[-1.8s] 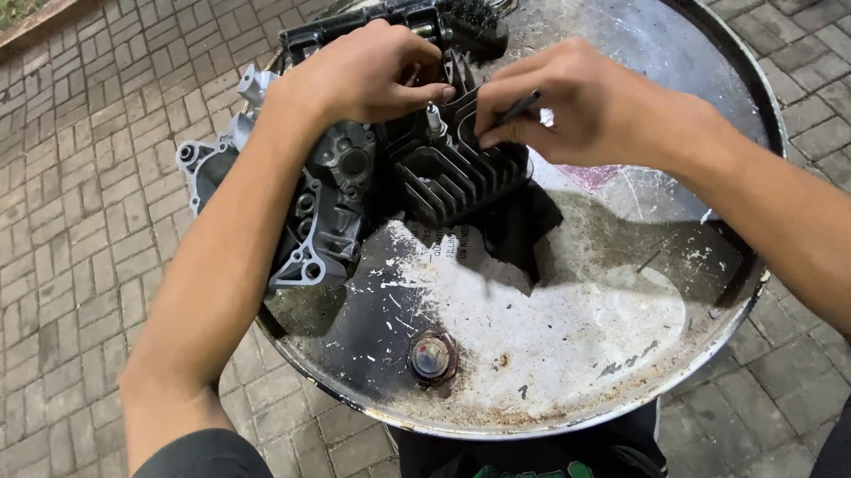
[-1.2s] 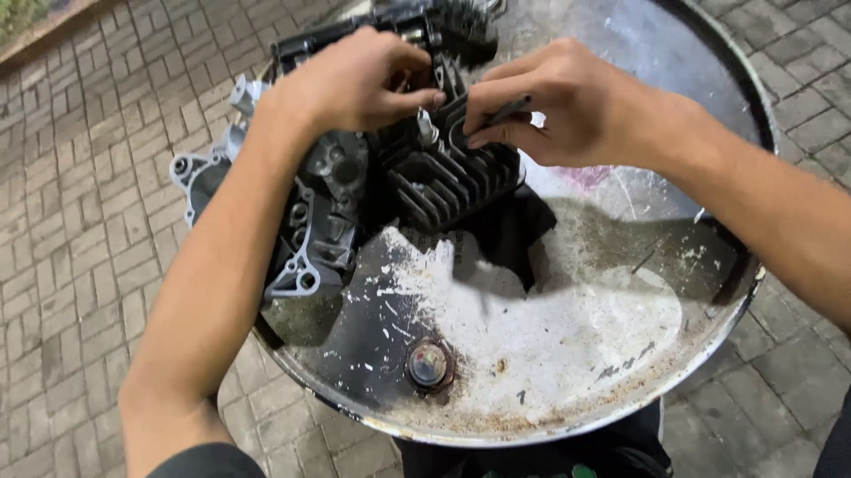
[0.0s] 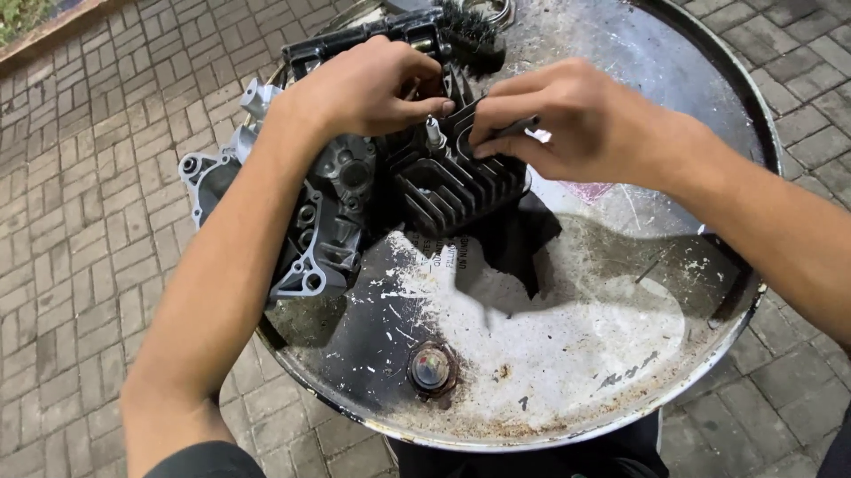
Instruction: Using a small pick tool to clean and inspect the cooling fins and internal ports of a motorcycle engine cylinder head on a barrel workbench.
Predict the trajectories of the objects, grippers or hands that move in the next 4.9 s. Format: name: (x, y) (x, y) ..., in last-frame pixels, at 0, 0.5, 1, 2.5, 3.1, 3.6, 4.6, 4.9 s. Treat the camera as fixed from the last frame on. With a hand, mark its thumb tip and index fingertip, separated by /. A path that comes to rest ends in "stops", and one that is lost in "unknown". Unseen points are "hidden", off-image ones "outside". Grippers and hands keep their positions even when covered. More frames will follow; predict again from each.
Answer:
thin metal pick tool: (505, 131) (499, 137) (503, 122) (512, 105) (508, 110) stops
right hand: (479, 150)/(482, 147) (476, 157)/(481, 155) (479, 151)/(479, 151) (487, 146)/(486, 142) (480, 140)/(497, 133) (483, 146)/(483, 142) (479, 150)/(480, 143) (482, 138)/(476, 137)

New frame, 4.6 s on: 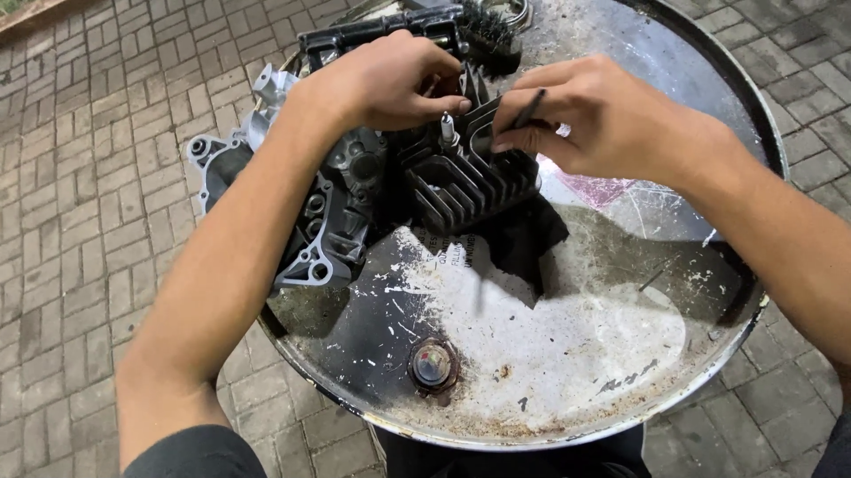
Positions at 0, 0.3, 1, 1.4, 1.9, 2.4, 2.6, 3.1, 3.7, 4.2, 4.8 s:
thin metal pick tool: (521, 116) (523, 113) (525, 99) (524, 109) (515, 122) (521, 113) (535, 102) (530, 112) (528, 104) (523, 110) (531, 101)
right hand: (496, 150)/(497, 142) (500, 137)/(493, 136) (503, 140)/(507, 137) (501, 148)/(506, 141) (496, 163)/(508, 156) (503, 160)/(504, 149) (507, 135)/(498, 136) (504, 137)/(501, 142) (502, 138)/(500, 136) (500, 143)/(500, 140) (508, 129)/(503, 132)

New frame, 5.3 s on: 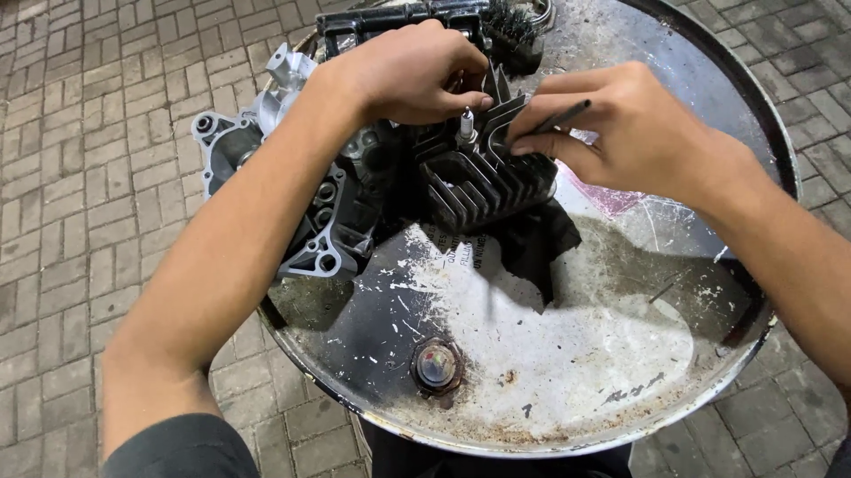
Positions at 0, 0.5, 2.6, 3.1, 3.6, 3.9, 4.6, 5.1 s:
black finned cylinder head: (477, 147) (479, 147) (519, 126) (530, 89) (554, 112) (541, 135) (545, 126) (547, 123)
thin metal pick tool: (548, 123) (561, 103) hidden hidden hidden hidden hidden hidden
left hand: (486, 103)/(448, 101) (487, 144)/(466, 114) (502, 215)/(506, 75) (481, 85)/(495, 76) (500, 31)/(526, 62) (533, 48)/(506, 110) (525, 40)/(475, 101) (529, 40)/(451, 91)
right hand: (517, 141)/(512, 144) (533, 145)/(538, 150) unknown

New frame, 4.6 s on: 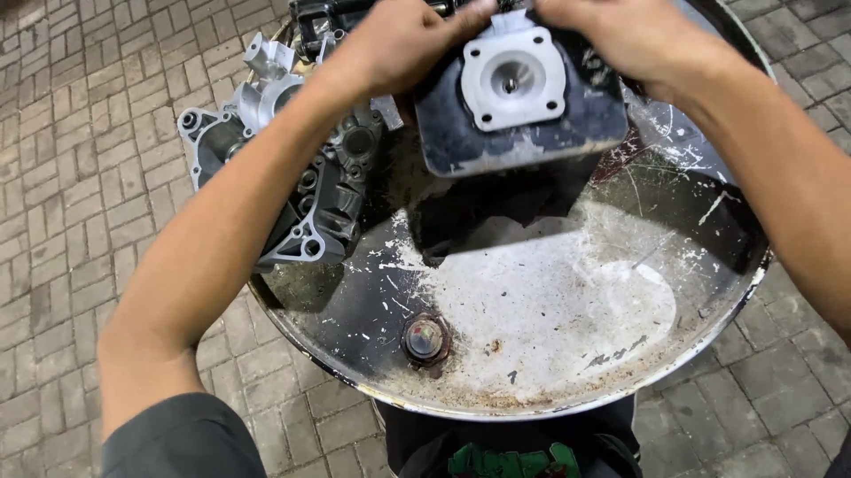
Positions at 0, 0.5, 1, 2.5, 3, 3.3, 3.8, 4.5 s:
black finned cylinder head: (519, 96) (520, 93) (521, 94) (520, 91) (511, 72) (511, 60) (494, 77) (514, 109)
left hand: (489, 8)/(446, 75) (492, 8)/(419, 67) (496, 13)/(426, 81) (485, 11)/(438, 83) outside/(410, 23) outside outside/(433, 34) (494, 69)/(495, 88)
right hand: (537, 2)/(541, 17) outside/(533, 18) (539, 1)/(534, 30) outside/(540, 62) outside outside outside/(598, 19) (577, 134)/(563, 80)

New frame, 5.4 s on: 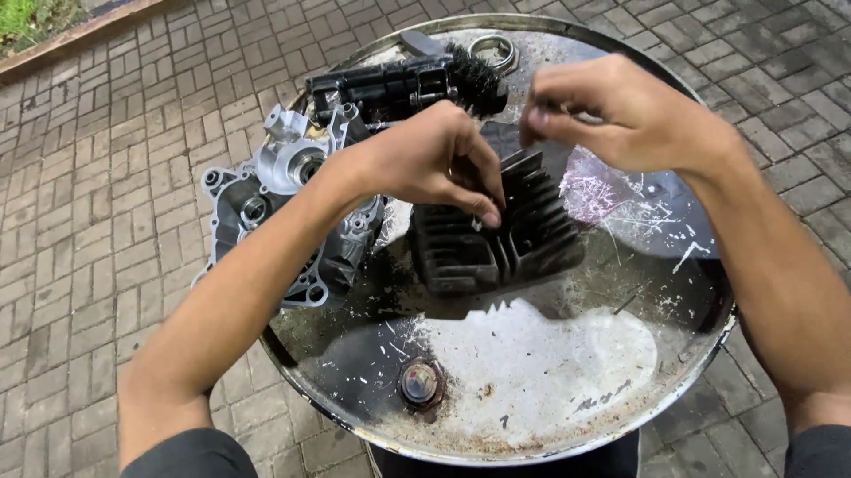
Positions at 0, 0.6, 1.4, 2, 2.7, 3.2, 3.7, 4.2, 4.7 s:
thin metal pick tool: hidden (562, 78) (526, 93) (537, 84) (528, 94) (530, 83) (517, 107) stops
left hand: (496, 228)/(500, 213) (478, 201)/(458, 180) (475, 198)/(425, 185) (491, 161)/(493, 154) (484, 160)/(490, 143) (474, 161)/(449, 172) (456, 204)/(424, 193) (457, 204)/(428, 202) (455, 205)/(421, 200)
right hand: (529, 124)/(532, 143) (558, 37)/(551, 73) (516, 81)/(527, 72) (519, 72)/(538, 63) (527, 62)/(534, 64) (523, 73)/(533, 63) (504, 107)/(516, 89) (501, 122)/(513, 103) (503, 114)/(512, 102)

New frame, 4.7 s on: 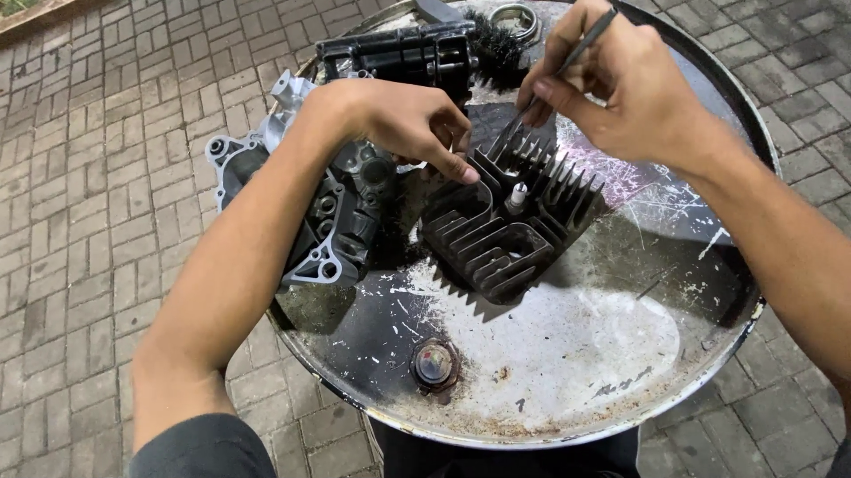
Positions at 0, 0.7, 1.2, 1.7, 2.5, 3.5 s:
left hand: (480, 182)/(442, 177) (480, 182)/(444, 175) (481, 181)/(445, 176) (483, 181)/(452, 164) (490, 173)/(466, 162) (488, 173)/(451, 171)
right hand: (538, 85)/(550, 71) (531, 104)/(539, 89) (539, 95)/(546, 81) (538, 97)/(546, 80) (534, 109)/(539, 89) (529, 102)/(542, 88)

